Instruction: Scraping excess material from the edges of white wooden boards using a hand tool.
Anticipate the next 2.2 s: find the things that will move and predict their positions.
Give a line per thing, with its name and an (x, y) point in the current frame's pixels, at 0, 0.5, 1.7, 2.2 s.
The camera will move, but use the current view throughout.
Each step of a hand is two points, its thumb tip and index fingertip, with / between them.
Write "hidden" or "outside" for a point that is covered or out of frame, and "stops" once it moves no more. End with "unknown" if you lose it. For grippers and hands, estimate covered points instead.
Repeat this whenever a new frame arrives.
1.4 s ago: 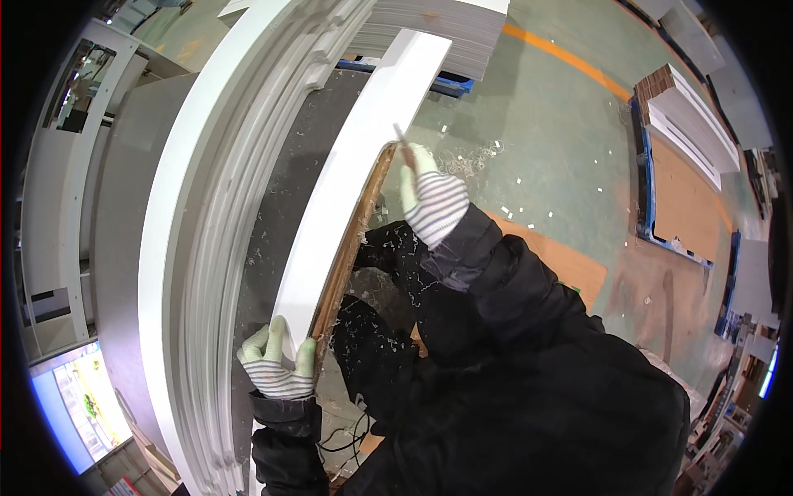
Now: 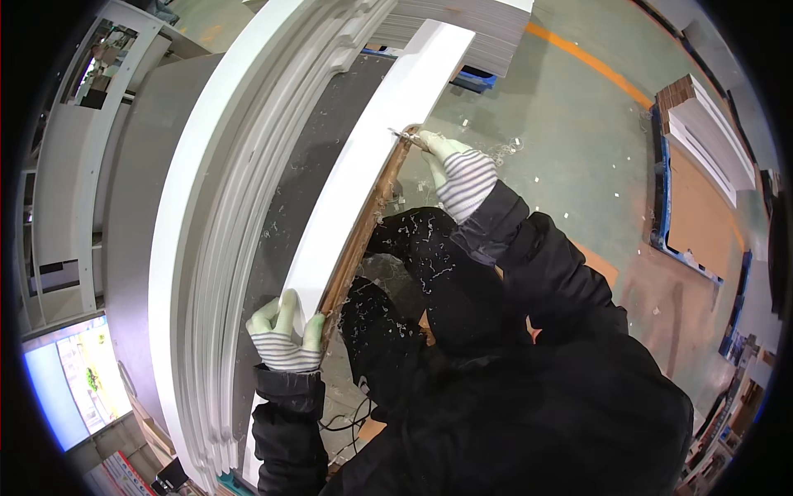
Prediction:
long white notched wooden board: (339, 217) (336, 227) (345, 201) (345, 212)
small metal scraper blade: (404, 135) (407, 109) (334, 309) (345, 245)
left hand: (314, 318)/(284, 294) (313, 360)/(276, 338) (320, 348)/(288, 327) (343, 342)/(294, 302)
right hand: (401, 180)/(385, 164) (416, 121)/(422, 146) (351, 306)/(349, 294) (360, 244)/(360, 249)

